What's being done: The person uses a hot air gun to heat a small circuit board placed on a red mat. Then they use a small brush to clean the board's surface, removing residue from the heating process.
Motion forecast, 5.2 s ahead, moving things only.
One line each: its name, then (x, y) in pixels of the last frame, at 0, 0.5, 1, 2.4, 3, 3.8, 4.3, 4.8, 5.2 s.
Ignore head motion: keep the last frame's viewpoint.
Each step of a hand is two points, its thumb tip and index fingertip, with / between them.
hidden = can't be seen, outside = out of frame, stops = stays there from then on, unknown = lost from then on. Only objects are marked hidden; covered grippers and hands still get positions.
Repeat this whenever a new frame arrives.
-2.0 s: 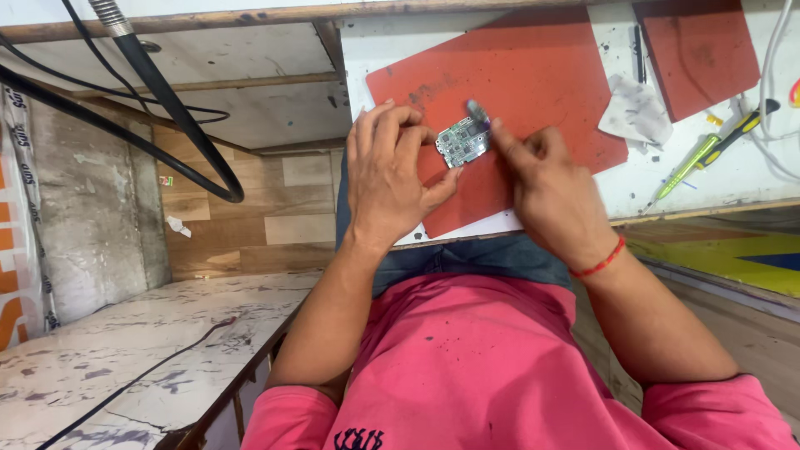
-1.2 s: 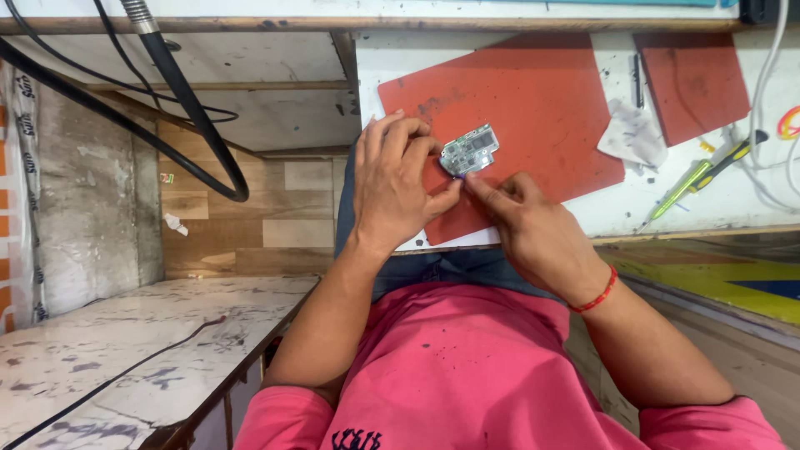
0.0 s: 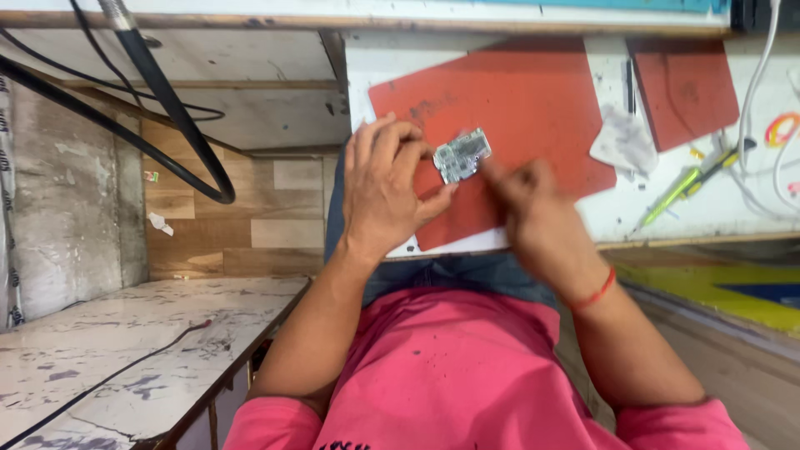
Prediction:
small cleaning brush: (479, 156) (473, 157) (482, 153) (487, 152) (472, 170) (464, 178) (462, 180) (466, 179) (459, 177)
right hand: (504, 207)/(477, 164) (499, 206)/(478, 165) (505, 206)/(480, 167) (520, 209)/(489, 165) (511, 207)/(484, 167) (508, 203)/(481, 166) (511, 210)/(478, 167) (516, 206)/(483, 165) (504, 214)/(472, 174)

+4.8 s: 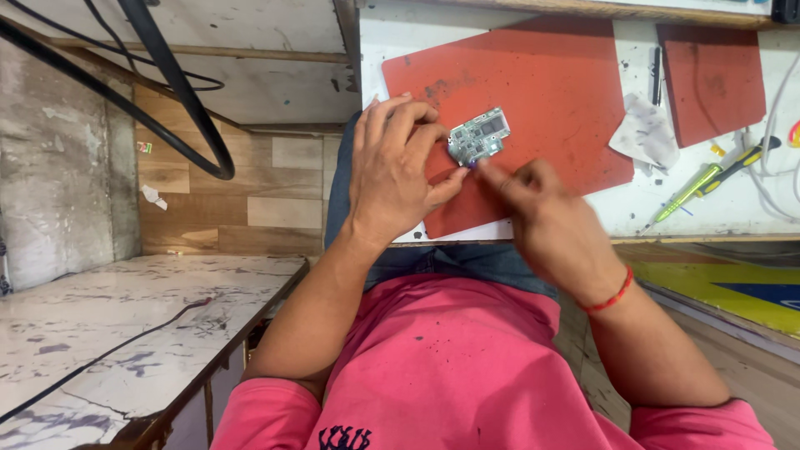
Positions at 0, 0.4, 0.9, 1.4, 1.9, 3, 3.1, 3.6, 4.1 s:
small cleaning brush: (472, 164) (465, 162) (473, 152) (470, 146) (468, 158) (463, 146) (462, 134) (482, 140) (487, 120)
left hand: (458, 175)/(439, 139) (457, 179)/(432, 138) (460, 170)/(438, 132) (459, 170)/(439, 129) (460, 170)/(444, 128) (452, 173)/(438, 117) (455, 170)/(439, 114) (458, 169)/(440, 122) (459, 167)/(438, 129)
right hand: (523, 194)/(491, 150) (509, 202)/(479, 159) (514, 189)/(485, 149) (518, 181)/(487, 138) (513, 188)/(481, 143) (501, 190)/(464, 142) (502, 193)/(467, 147) (513, 187)/(486, 142) (509, 177)/(488, 135)

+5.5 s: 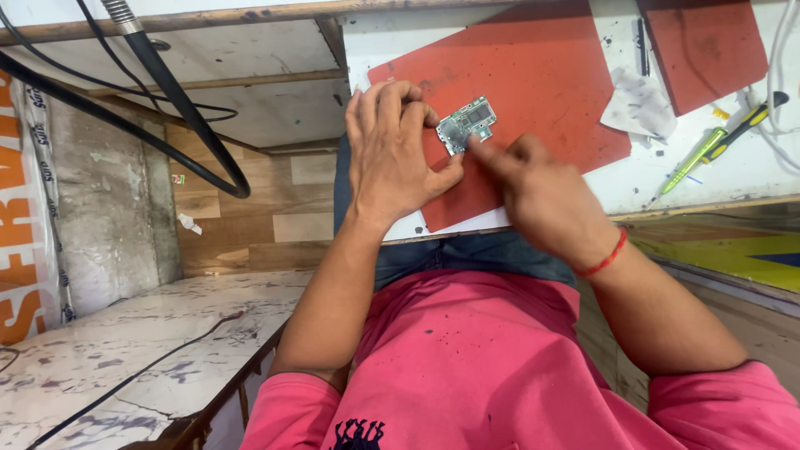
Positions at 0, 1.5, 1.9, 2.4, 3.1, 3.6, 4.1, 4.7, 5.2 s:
small cleaning brush: (466, 140) (464, 133) (475, 110) (473, 119) (480, 112) (470, 111) (484, 109) (457, 148) (455, 139)
right hand: (509, 166)/(483, 129) (509, 167)/(478, 128) (506, 162)/(478, 121) (512, 167)/(480, 123) (490, 165)/(466, 127) (496, 171)/(471, 125) (508, 170)/(480, 125) (505, 166)/(476, 130) (501, 162)/(473, 122)

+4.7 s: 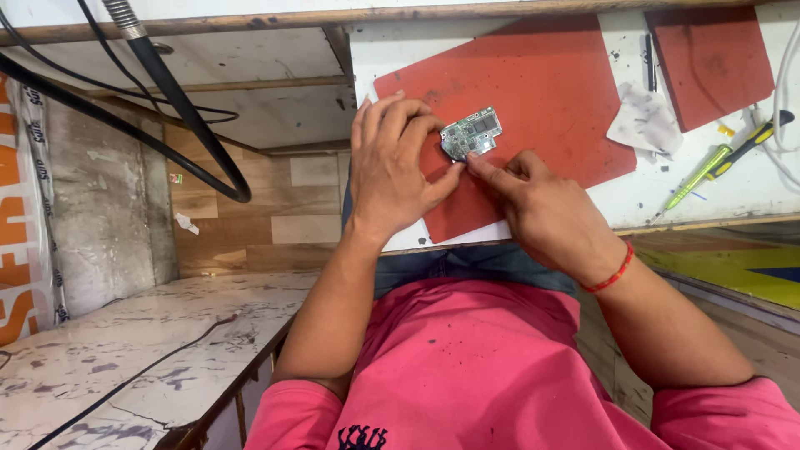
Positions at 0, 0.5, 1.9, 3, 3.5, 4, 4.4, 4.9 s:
small cleaning brush: (465, 155) (463, 146) (481, 122) (467, 145) (467, 176) (482, 121) (461, 154) (461, 156)
small green circuit board: (471, 134) (470, 129) (466, 137) (468, 132) (467, 170) (461, 141) stops
left hand: (455, 164)/(436, 127) (453, 162)/(436, 124) (459, 170)/(435, 131) (456, 163)/(433, 122) (459, 180)/(436, 134) (453, 174)/(429, 134) stops
right hand: (513, 175)/(485, 138) (510, 170)/(482, 130) (514, 179)/(481, 135) (508, 171)/(477, 129) (500, 189)/(466, 146) (511, 174)/(488, 129) (513, 184)/(475, 144) (516, 182)/(480, 141)

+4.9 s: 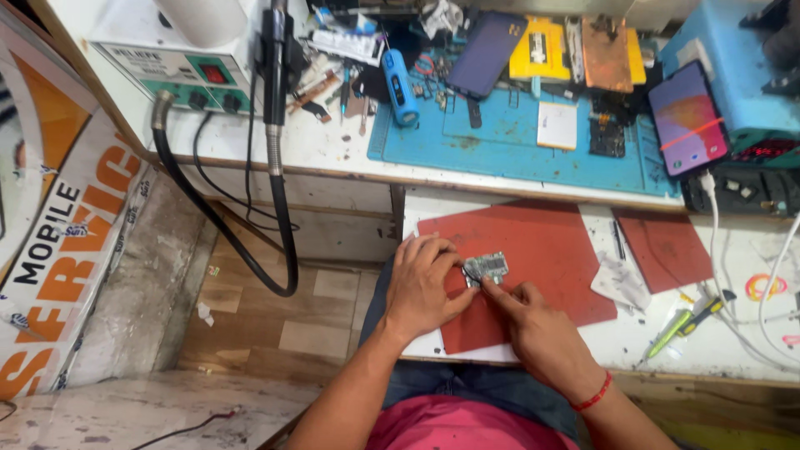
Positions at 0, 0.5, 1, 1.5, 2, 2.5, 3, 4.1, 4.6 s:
small cleaning brush: (479, 279) (481, 282) (491, 265) (485, 280) (488, 275) (489, 265) (482, 274) (502, 254) (500, 248)

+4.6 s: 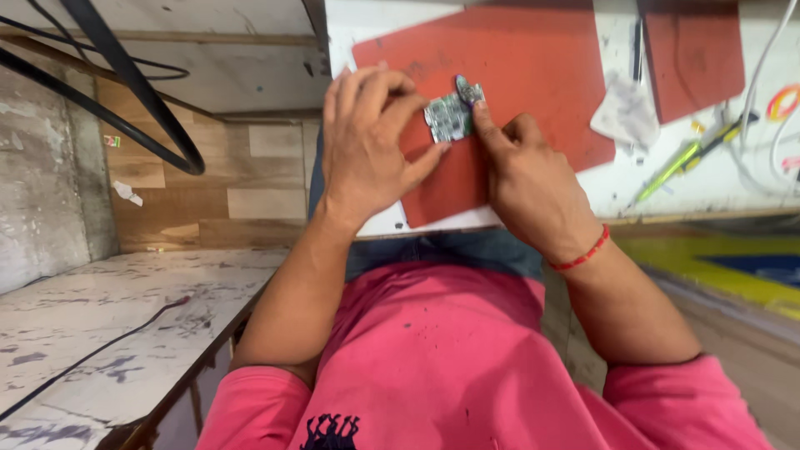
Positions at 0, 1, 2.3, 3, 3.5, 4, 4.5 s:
small cleaning brush: (472, 101) (476, 95) (471, 133) (481, 111) (481, 111) (483, 110) (484, 104)
small green circuit board: (454, 114) (451, 114) (455, 126) (454, 130) (451, 130) (454, 131) (455, 122)
left hand: (444, 148)/(424, 109) (441, 148)/(422, 108) (440, 161)/(419, 118) (439, 162)/(419, 124) (438, 163)/(419, 126) (439, 164)/(421, 125) (437, 156)/(420, 119)

